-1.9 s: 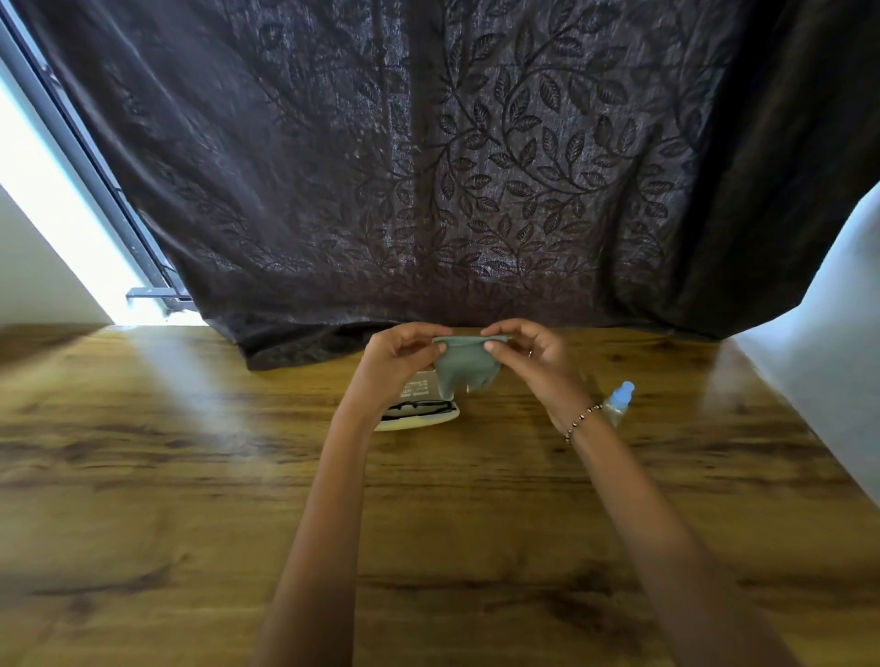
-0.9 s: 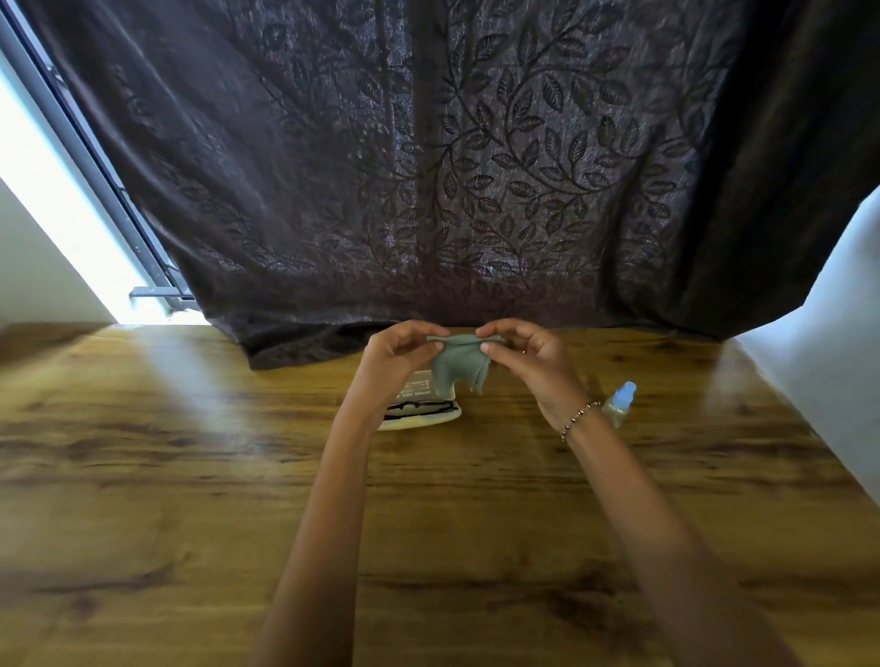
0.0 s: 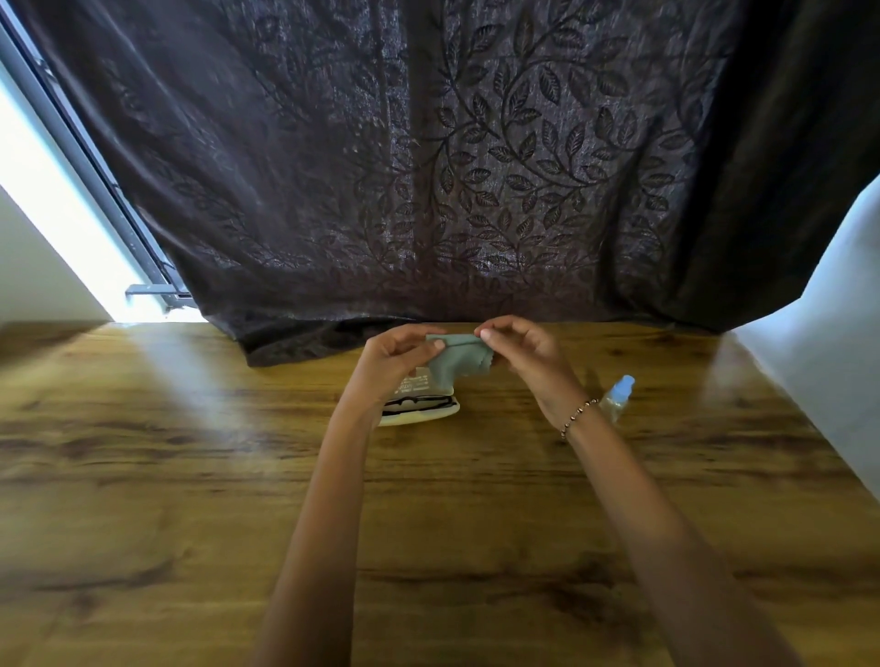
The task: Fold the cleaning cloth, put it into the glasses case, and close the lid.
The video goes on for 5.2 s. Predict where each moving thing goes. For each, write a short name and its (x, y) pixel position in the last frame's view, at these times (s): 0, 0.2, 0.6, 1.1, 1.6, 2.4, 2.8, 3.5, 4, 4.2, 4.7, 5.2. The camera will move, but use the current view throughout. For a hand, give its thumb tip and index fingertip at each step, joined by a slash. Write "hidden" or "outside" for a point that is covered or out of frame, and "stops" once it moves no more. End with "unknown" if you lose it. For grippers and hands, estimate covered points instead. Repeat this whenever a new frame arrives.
grey-green cleaning cloth: (459, 358) (457, 357) (463, 358) (457, 356) (456, 355) (452, 353) (445, 362) (455, 367) (430, 410) (420, 419) stops
black-framed glasses: (418, 404) (418, 404) (418, 404) (418, 404) (418, 404) (418, 404) (418, 404) (418, 404) (418, 404) (418, 404) (418, 404) (404, 419)
left hand: (442, 341)/(445, 329) (437, 341)/(445, 329) (446, 349)/(446, 332) (435, 351)/(443, 343) (439, 359)/(443, 342) (433, 356)/(439, 341) (430, 366)/(435, 353) (363, 383)/(359, 385) (370, 391)/(369, 390) (369, 393)/(369, 392) (368, 395)/(368, 391) (369, 389)/(367, 383)
right hand: (482, 332)/(476, 330) (475, 344)/(474, 327) (481, 344)/(473, 335) (475, 350)/(473, 337) (472, 353)/(470, 333) (460, 363)/(462, 331) (453, 372)/(453, 359) (459, 371)/(459, 363) (434, 411)/(435, 405) (421, 419)/(421, 413) (452, 373)/(459, 366) (453, 371)/(452, 379)

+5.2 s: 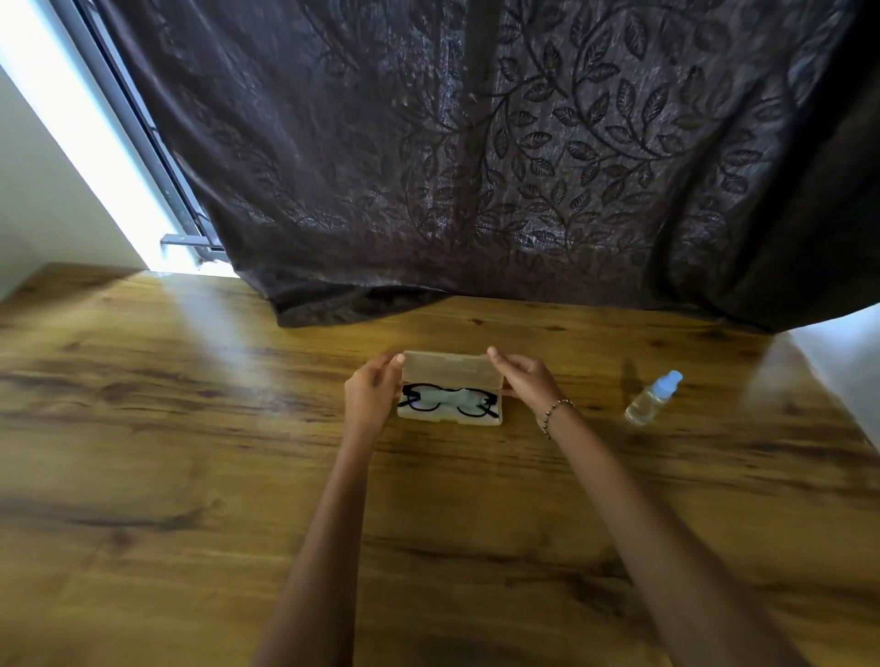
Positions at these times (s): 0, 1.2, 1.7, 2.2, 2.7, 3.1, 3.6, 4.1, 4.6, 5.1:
grey-green cleaning cloth: (451, 399) (475, 383) (490, 369) hidden hidden hidden hidden hidden hidden hidden
translucent glasses case: (451, 389) (476, 374) (491, 362) (485, 347) (486, 341) (487, 337) (490, 338) (488, 339) (511, 349) (516, 380)
black-framed glasses: (448, 402) (475, 387) (492, 376) (485, 350) hidden hidden hidden hidden hidden hidden
left hand: (400, 360)/(397, 354) (444, 413)/(433, 362) (454, 396)/(448, 356) (458, 364)/(443, 340) (451, 341)/(446, 327) (451, 328)/(435, 321) (457, 335)/(436, 331) (456, 338)/(433, 332) (483, 348)/(466, 337) (489, 376)/(469, 369)
right hand: (487, 350)/(484, 357) (507, 343)/(500, 341) (518, 335)/(511, 336) (506, 345)/(495, 326) (509, 359)/(500, 328) (515, 328)/(510, 330) (516, 335)/(515, 336) (512, 338)/(512, 338) (535, 342)/(552, 342) (547, 376)/(561, 377)

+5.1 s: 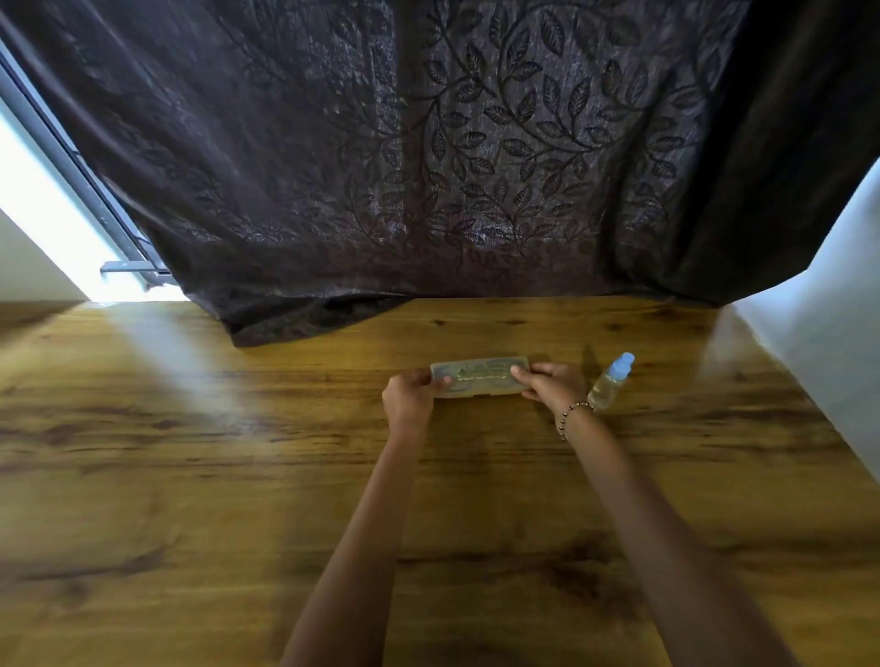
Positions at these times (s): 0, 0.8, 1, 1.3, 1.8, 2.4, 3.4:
small spray bottle with blue cap: (610, 382) (610, 382) (610, 382) (610, 382) (612, 382) (566, 365) (559, 372)
left hand: (453, 376)/(433, 371) (446, 377)/(429, 372) (433, 370)/(413, 370) (416, 372)/(411, 371) (398, 392)/(393, 387) (400, 396)/(401, 388) (403, 399)/(405, 391)
right hand: (510, 370)/(524, 369) (506, 376)/(522, 376) (513, 374)/(523, 379) (549, 397)/(557, 399) (588, 399)/(612, 386) (548, 382)/(562, 376) (551, 402)/(568, 393)

